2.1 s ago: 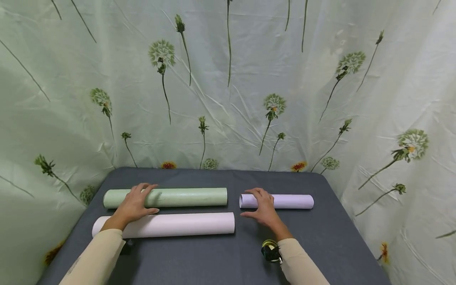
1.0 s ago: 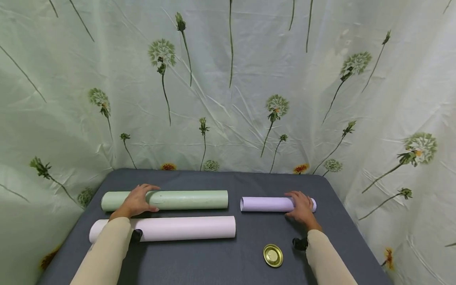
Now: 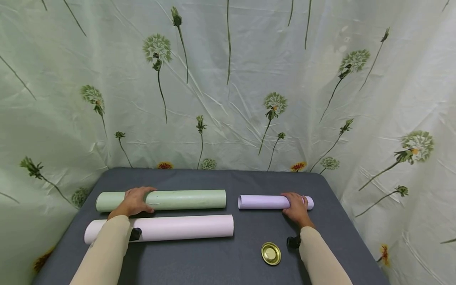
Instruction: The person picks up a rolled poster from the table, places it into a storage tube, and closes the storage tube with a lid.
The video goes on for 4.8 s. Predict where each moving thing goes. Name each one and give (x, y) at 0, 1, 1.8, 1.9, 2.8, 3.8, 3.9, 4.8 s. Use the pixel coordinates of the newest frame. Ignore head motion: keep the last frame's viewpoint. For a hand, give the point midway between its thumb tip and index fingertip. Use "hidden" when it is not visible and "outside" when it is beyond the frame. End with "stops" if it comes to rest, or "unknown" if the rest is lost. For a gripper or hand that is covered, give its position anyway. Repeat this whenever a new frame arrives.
light green storage tube: (162, 200) (161, 201) (160, 197) (159, 197) (155, 192) stops
rolled lavender poster: (276, 202) (275, 199) (278, 195) (278, 194) (273, 192) (271, 192) (271, 192) (262, 192)
left hand: (151, 202) (152, 203) (150, 200) (150, 200) (147, 194) stops
right hand: (282, 204) (281, 200) (285, 197) (286, 197) (282, 195) (278, 195) (278, 195) (268, 194)

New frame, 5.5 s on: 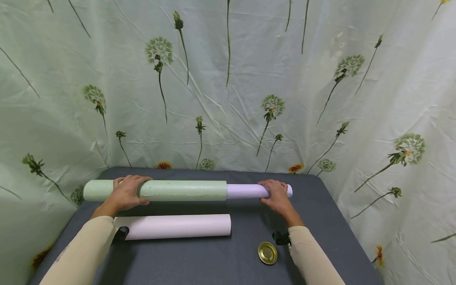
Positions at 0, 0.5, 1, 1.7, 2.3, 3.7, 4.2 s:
rolled lavender poster: (251, 191) (246, 191) (241, 192) (235, 192) stops
right hand: (258, 193) (253, 193) (248, 194) (243, 194) (239, 195) (228, 197) (231, 196)

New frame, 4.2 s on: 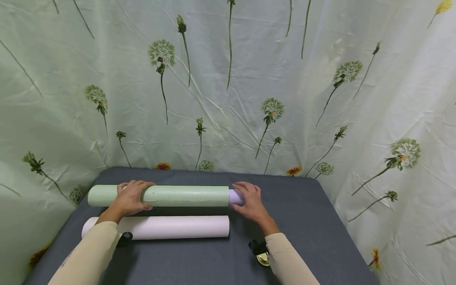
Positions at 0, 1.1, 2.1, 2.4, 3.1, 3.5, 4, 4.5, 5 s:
right hand: (231, 197) (257, 198) (255, 196) (254, 196) (248, 198) (245, 197) (242, 197) (239, 197) (235, 198)

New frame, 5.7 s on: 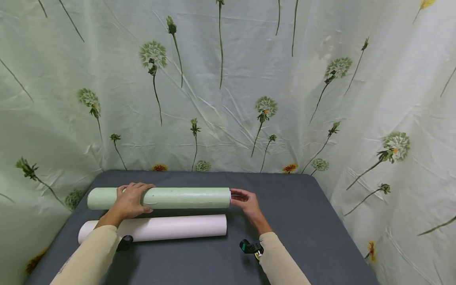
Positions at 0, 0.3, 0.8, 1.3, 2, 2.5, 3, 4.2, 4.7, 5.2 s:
round gold metal lid: (258, 256) (258, 256) (258, 256) (258, 256) (258, 256) (258, 256) (261, 249) (261, 238) (258, 231) (251, 220)
right hand: (228, 197) (227, 197) (228, 198) (241, 201) (255, 229) (257, 249) (258, 255) (258, 241) (254, 233) (247, 224)

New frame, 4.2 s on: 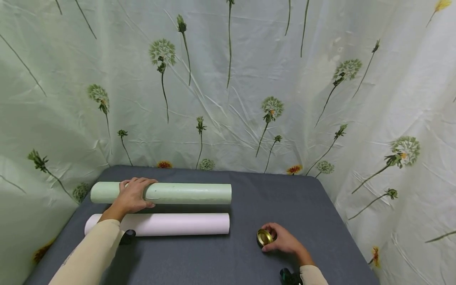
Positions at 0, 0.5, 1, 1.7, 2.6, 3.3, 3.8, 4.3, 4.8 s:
round gold metal lid: (265, 238) (262, 231) (255, 220) (245, 207) (240, 194) (236, 192) (233, 192) stops
right hand: (260, 241) (257, 233) (250, 224) (240, 209) (238, 196) (234, 195) (232, 193) stops

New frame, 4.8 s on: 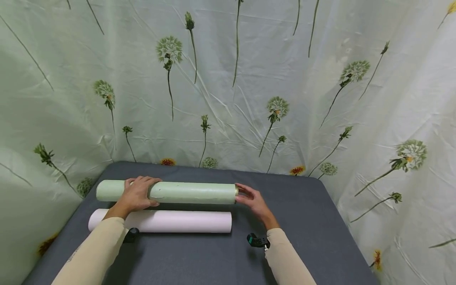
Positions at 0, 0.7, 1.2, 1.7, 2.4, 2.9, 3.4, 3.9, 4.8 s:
light green storage tube: (166, 192) (167, 194) (168, 195) (168, 194) (167, 196) (169, 195) (167, 195) (168, 196) (163, 206)
left hand: (156, 193) (158, 194) (158, 196) (161, 195) (159, 197) (162, 196) (160, 197) (160, 198) (156, 210)
right hand: (233, 192) (235, 195) (235, 196) (236, 196) (236, 196) (231, 196) (217, 198) (213, 198) (212, 209)

